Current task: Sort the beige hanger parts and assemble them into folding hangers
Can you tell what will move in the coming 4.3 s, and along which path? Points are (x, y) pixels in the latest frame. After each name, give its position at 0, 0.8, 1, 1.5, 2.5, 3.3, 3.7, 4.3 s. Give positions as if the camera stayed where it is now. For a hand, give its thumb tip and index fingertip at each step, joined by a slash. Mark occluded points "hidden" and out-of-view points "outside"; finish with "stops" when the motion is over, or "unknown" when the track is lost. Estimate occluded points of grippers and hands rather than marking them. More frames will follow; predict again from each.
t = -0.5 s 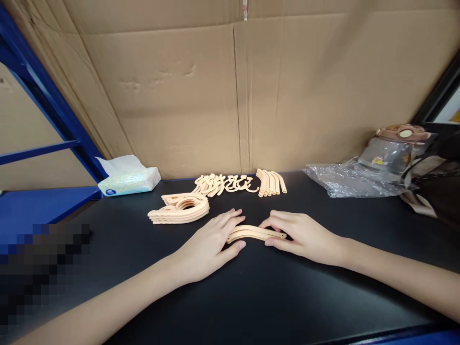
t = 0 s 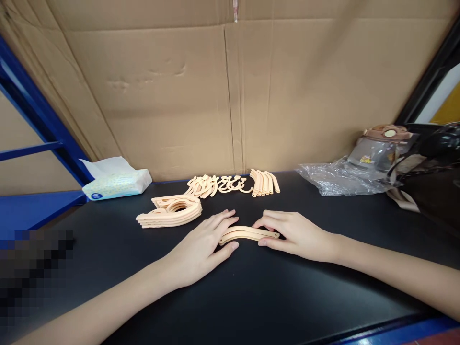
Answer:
beige hanger hook piece: hidden hidden hidden hidden hidden (238, 201) (243, 214) (237, 218)
left hand: (238, 244)/(241, 222) (229, 251)/(227, 245) (230, 251)/(226, 247) (239, 246)/(232, 241) (208, 193)/(200, 191) (234, 216)/(232, 216) (240, 227)/(235, 229) (222, 211)/(217, 217)
right hand: (260, 243)/(254, 233) (261, 249)/(253, 238) (262, 248)/(252, 237) (265, 243)/(258, 239) (241, 192)/(243, 192) (254, 202)/(248, 188) (253, 213)/(257, 213) (254, 217)/(255, 216)

